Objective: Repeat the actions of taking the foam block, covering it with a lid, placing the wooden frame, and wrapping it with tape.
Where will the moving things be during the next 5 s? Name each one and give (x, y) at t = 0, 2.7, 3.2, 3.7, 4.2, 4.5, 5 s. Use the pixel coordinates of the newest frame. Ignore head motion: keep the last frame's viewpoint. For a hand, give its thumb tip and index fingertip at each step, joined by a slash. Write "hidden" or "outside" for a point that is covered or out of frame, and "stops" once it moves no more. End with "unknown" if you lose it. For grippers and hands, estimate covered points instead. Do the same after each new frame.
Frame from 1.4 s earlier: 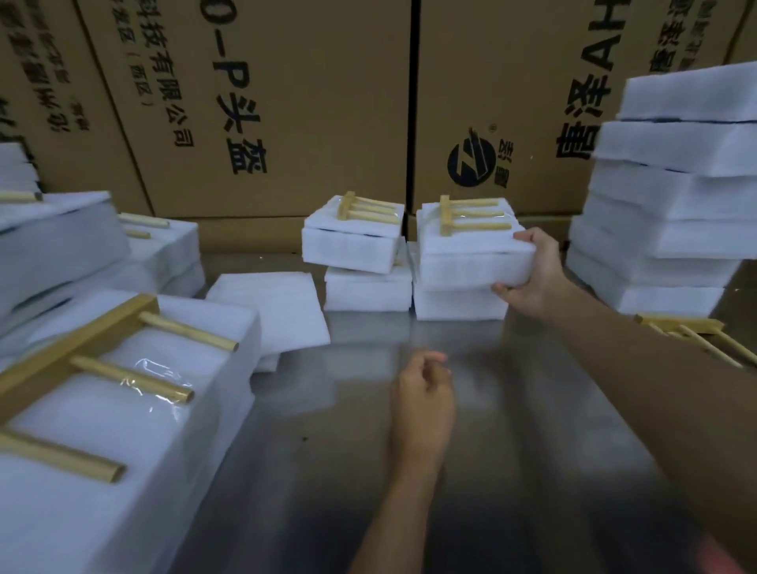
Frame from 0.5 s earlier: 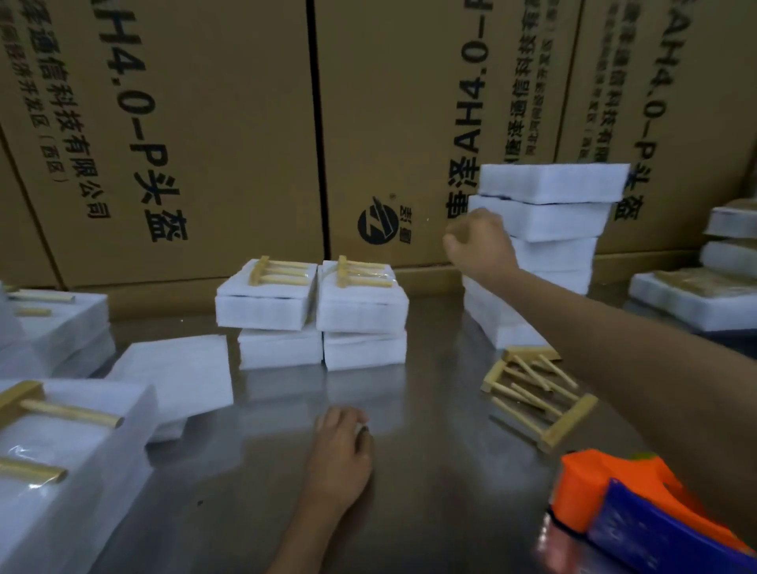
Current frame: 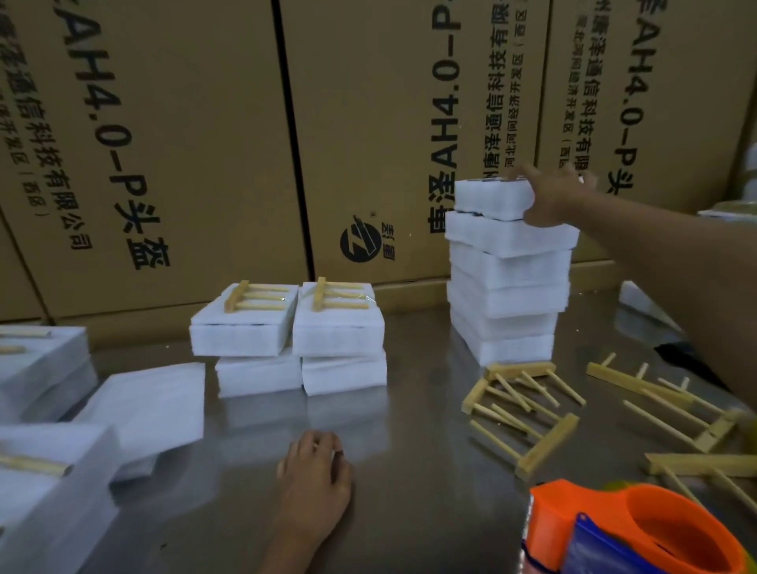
white foam block holding glass cups: (509, 198) (358, 521) (370, 555) outside outside outside outside
thin white foam lid: (148, 408) (172, 424) (307, 482) (338, 485) (344, 493) (349, 496) (346, 501)
wooden frame with three pegs: (530, 438) (530, 438) (530, 438) (530, 438) (515, 456) (492, 427) (297, 411)
left hand: (346, 455)/(344, 447) (255, 474)/(269, 456) (254, 443)/(278, 446) (290, 487)/(296, 452) (300, 474)/(288, 429) (298, 475)/(287, 429) (294, 489)/(292, 441)
right hand: (530, 218)/(515, 182) (204, 410)/(203, 432) (377, 480)/(359, 496) (382, 503)/(393, 456) (482, 442)/(490, 446) (482, 431)/(485, 432) (345, 359)/(337, 365)

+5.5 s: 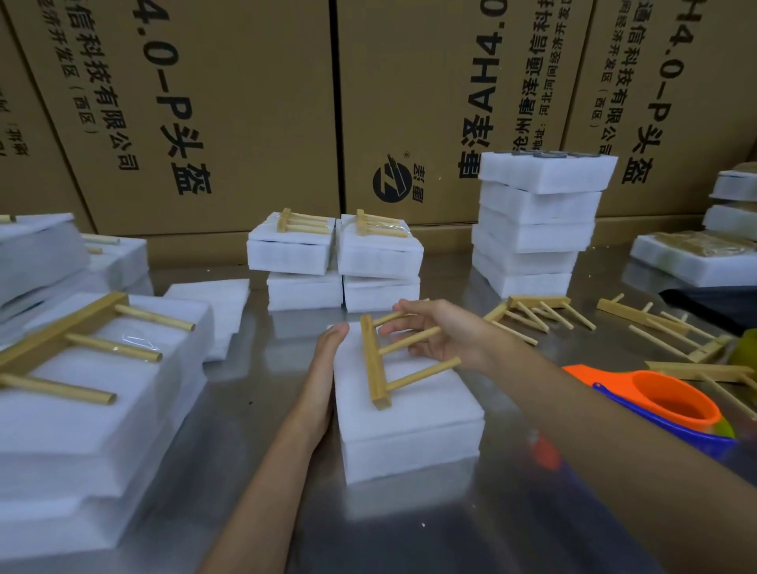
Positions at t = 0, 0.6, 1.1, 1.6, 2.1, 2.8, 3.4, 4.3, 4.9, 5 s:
orange and blue tape dispenser: (651, 408) (651, 408) (625, 415) (601, 392) (555, 391) (565, 330) (529, 353) (542, 353) (563, 364) (565, 365)
left hand: (353, 326)/(365, 333) (366, 336)/(330, 317) (341, 347)/(375, 352) (504, 353)/(508, 311) (455, 353)/(486, 350) (273, 305)/(275, 301) (324, 401)/(310, 371) (456, 333)/(447, 348) (455, 339)/(465, 338) (473, 339)/(477, 346)
right hand: (397, 305)/(391, 315) (455, 313)/(459, 307) (596, 377)/(644, 422) (641, 331)/(615, 369) (566, 318)/(555, 357) (504, 272)/(537, 302) (473, 307)/(503, 326) (501, 298)/(515, 315) (508, 322)/(542, 318) (511, 320)/(543, 319)

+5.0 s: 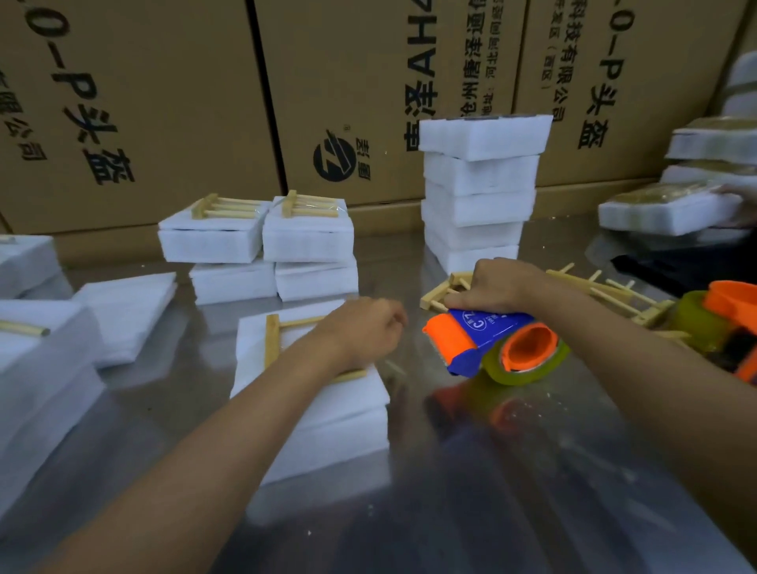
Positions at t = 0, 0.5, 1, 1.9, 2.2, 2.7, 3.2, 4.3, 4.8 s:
white foam block holding glass cups: (329, 438) (329, 438) (329, 438) (329, 438) (329, 438) (329, 438) (313, 439) hidden hidden
orange and blue tape dispenser: (494, 343) (488, 347) (478, 350) (531, 351) stops
left hand: (392, 322)/(400, 329) (417, 336)/(407, 349) (406, 322)/(413, 327) (397, 312)/(413, 318) (402, 309)/(412, 318) (227, 298)/(229, 283) (245, 372)/(238, 370) unknown
right hand: (434, 299)/(471, 295) (430, 302)/(464, 294) (425, 301)/(458, 296) (437, 309)/(445, 274) (417, 330)/(427, 304) (394, 342)/(407, 357) (372, 365)/(380, 358) unknown

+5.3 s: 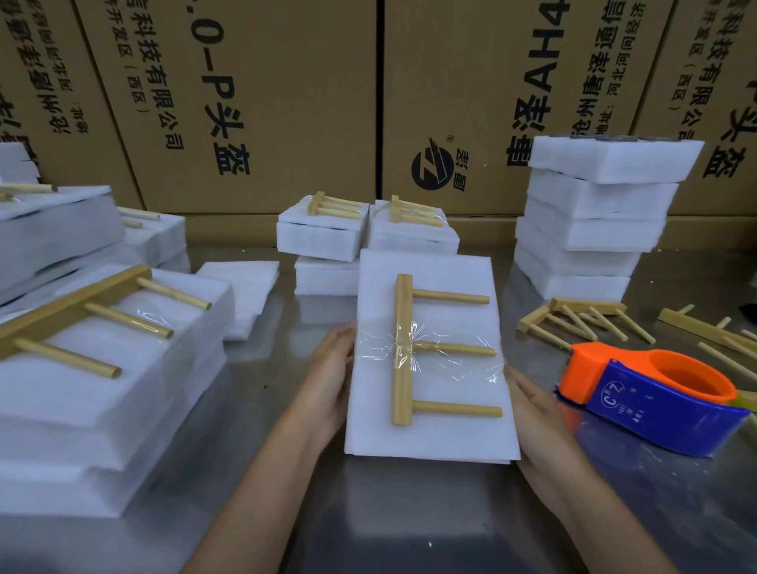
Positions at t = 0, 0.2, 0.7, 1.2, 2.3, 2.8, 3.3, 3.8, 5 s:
white foam block holding glass cups: (431, 373) (432, 373) (413, 359) (424, 330) (313, 192) (329, 198) stops
thin white foam lid: (431, 357) (432, 358) (415, 345) (453, 320) (315, 167) (334, 175) stops
wooden frame with three pegs: (427, 349) (425, 354) (409, 343) (461, 319) (319, 159) (341, 168) stops
white foam block holding glass cups: (614, 159) (614, 159) (614, 159) (614, 159) (614, 159) (614, 159) (614, 159) (591, 161) (472, 331)
left hand: (370, 330)/(374, 337) (370, 325)/(385, 339) (354, 330)/(347, 338) (374, 334)/(389, 339) (325, 327)/(346, 320) (326, 327)/(347, 321) (402, 359)/(406, 341) (410, 328)/(399, 328) (341, 322)/(364, 322)
right hand: (488, 355)/(469, 359) (496, 354)/(475, 359) (447, 376)/(448, 345) (482, 365)/(474, 356) (340, 153)/(341, 179) (351, 168)/(367, 176) (491, 201)/(497, 193) (616, 173)/(621, 133) (438, 386)/(434, 349)

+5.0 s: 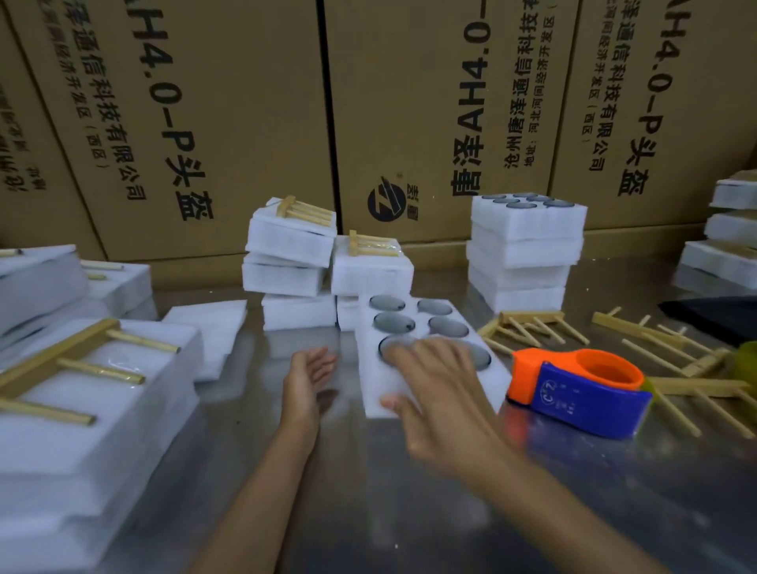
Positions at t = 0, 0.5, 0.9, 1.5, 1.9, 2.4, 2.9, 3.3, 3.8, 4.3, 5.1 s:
white foam block holding glass cups: (426, 349) (387, 398) (387, 400) (383, 400) (365, 400) (365, 393) (364, 396) (365, 398) (379, 428) stops
thin white foam lid: (209, 325) (209, 325) (209, 325) (209, 325) (209, 325) (206, 327) (225, 325) (234, 323) (373, 348) (386, 388) (382, 393)
wooden frame with three pegs: (538, 324) (538, 324) (538, 324) (538, 324) (538, 324) (538, 324) (538, 324) (538, 324) (538, 324) (538, 324) (520, 321)
left hand: (308, 353)/(330, 351) (339, 364)/(335, 346) (341, 366)/(338, 346) (343, 366)/(343, 349) (264, 368)/(244, 361) (248, 363)/(234, 362) (267, 345)/(272, 311) (246, 356)/(247, 326) (385, 361)/(400, 341) (355, 322)/(341, 303) (355, 355)/(343, 337)
right hand: (390, 401)/(386, 368) (334, 461)/(344, 448) (325, 451)/(340, 443) (358, 430)/(357, 438) (407, 397)/(401, 404) (411, 387)/(406, 394) (414, 388)/(407, 395) (414, 391)/(407, 396) (435, 377)/(419, 376) (457, 374)/(439, 361) (502, 326)/(522, 326)

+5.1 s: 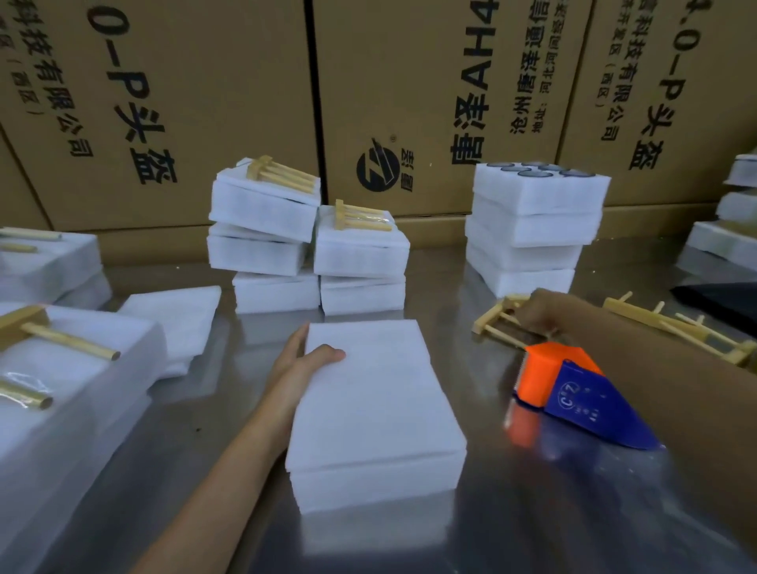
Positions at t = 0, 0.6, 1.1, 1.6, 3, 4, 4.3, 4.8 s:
orange and blue tape dispenser: (580, 394) (580, 394) (580, 394) (590, 392) (539, 359) (547, 323) (532, 302) (526, 347)
wooden frame with three pegs: (530, 308) (378, 263) (358, 383) (366, 425) stops
left hand: (340, 348)/(327, 327) (345, 350)/(340, 325) (326, 341)/(333, 334) (290, 336)/(295, 327) (429, 320)/(455, 316) (261, 283)/(260, 287) (229, 241)/(230, 242) (242, 331)/(247, 346)
right hand: (509, 313)/(530, 313) (414, 285)/(385, 287) (379, 397)/(359, 378) (621, 360)/(621, 401) (562, 268)/(554, 271) (520, 248)/(541, 277) (495, 227)/(502, 252) (470, 281)/(493, 304)

